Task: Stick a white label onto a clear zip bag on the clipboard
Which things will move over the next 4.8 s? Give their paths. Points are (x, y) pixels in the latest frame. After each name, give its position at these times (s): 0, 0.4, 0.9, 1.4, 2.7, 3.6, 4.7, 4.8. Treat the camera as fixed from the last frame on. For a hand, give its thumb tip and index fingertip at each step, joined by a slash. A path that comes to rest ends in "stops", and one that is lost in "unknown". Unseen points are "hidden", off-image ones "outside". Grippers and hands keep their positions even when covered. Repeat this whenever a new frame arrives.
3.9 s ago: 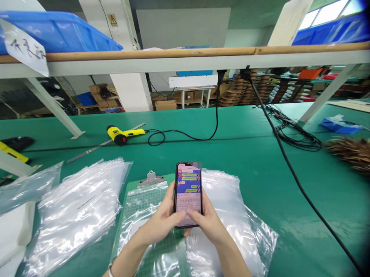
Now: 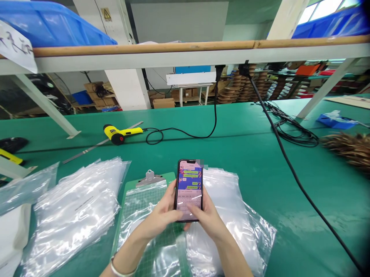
left hand: (187, 208)/(183, 174) (183, 211)/(179, 175) (184, 210)/(182, 177) (180, 198)/(180, 177) (179, 212)/(178, 176) (187, 221)/(180, 179) (187, 204)/(180, 177) (188, 206)/(180, 176)
right hand: (187, 205)/(188, 181) (191, 207)/(188, 181) (191, 216)/(188, 182) (191, 217)/(188, 183) (192, 211)/(186, 180) (191, 191)/(187, 181) (187, 211)/(186, 183) (187, 206)/(186, 182)

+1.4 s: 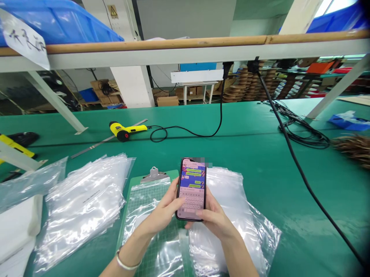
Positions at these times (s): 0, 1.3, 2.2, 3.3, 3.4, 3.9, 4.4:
left hand: (185, 195)/(185, 175) (183, 208)/(183, 174) (191, 218)/(184, 177) (192, 202)/(185, 174) (192, 203)/(185, 174) (186, 201)/(185, 175) (184, 200)/(185, 175)
right hand: (195, 214)/(192, 180) (196, 209)/(190, 178) (196, 189)/(192, 179) (191, 208)/(190, 180) (191, 204)/(191, 180) (197, 213)/(192, 178) (199, 223)/(191, 180)

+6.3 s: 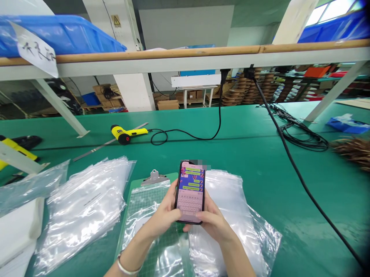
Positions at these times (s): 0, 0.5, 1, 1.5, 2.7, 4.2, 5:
left hand: (187, 212)/(184, 177) (190, 216)/(185, 177) (192, 210)/(186, 177) (189, 216)/(186, 178) (189, 214)/(183, 176) (184, 195)/(183, 178) (186, 212)/(184, 178)
right hand: (193, 213)/(190, 183) (192, 206)/(192, 182) (198, 192)/(191, 180) (193, 215)/(192, 181) (194, 208)/(193, 180) (192, 212)/(192, 180) (194, 208)/(190, 183)

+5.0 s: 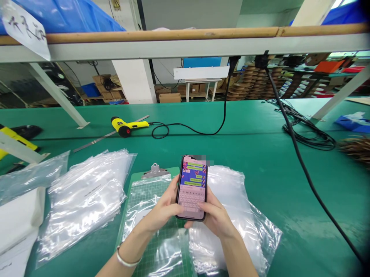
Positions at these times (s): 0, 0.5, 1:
left hand: (187, 207)/(186, 173) (186, 194)/(185, 173) (194, 208)/(187, 173)
right hand: (196, 204)/(192, 178) (195, 211)/(193, 179) (195, 209)/(193, 176)

